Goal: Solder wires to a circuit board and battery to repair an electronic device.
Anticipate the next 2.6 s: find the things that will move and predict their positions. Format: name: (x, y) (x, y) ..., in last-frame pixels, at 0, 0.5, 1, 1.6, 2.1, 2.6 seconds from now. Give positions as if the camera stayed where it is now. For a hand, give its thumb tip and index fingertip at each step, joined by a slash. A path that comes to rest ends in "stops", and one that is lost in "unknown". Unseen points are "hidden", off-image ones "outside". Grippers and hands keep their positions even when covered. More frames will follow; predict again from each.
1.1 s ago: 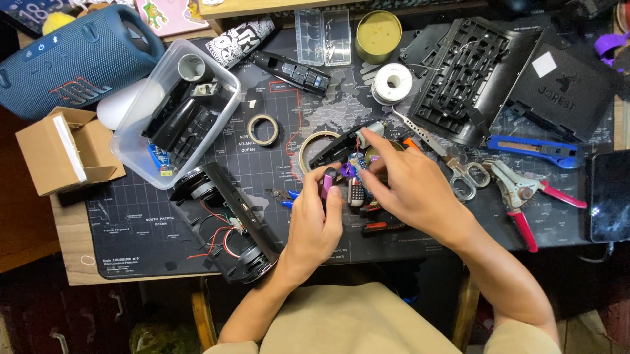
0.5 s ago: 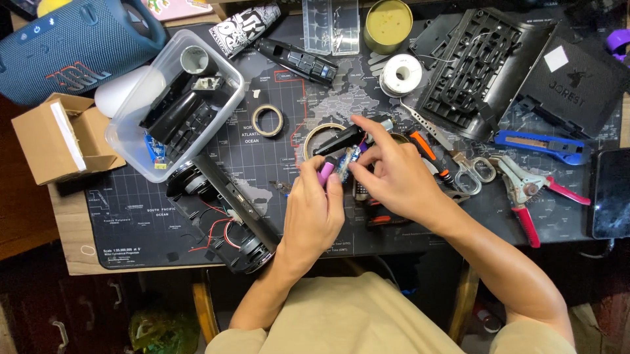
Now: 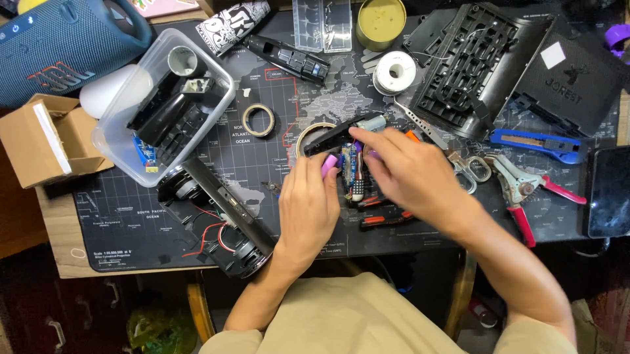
purple cylindrical battery: (329, 165) (314, 166) (326, 160) (327, 146) (316, 141) (309, 162)
black plastic part with small motor: (338, 136) (333, 131) (338, 133) (328, 124) stops
left hand: (331, 168)/(327, 157) (316, 171)/(315, 157) (329, 165)/(328, 148) (329, 153)/(328, 138) (317, 146)/(317, 134) (310, 165)/(308, 153)
right hand: (370, 157)/(351, 131) (362, 147)/(351, 121) (365, 153)/(357, 122) (368, 130)/(348, 114) (484, 136)/(470, 142) (589, 242)/(590, 240)

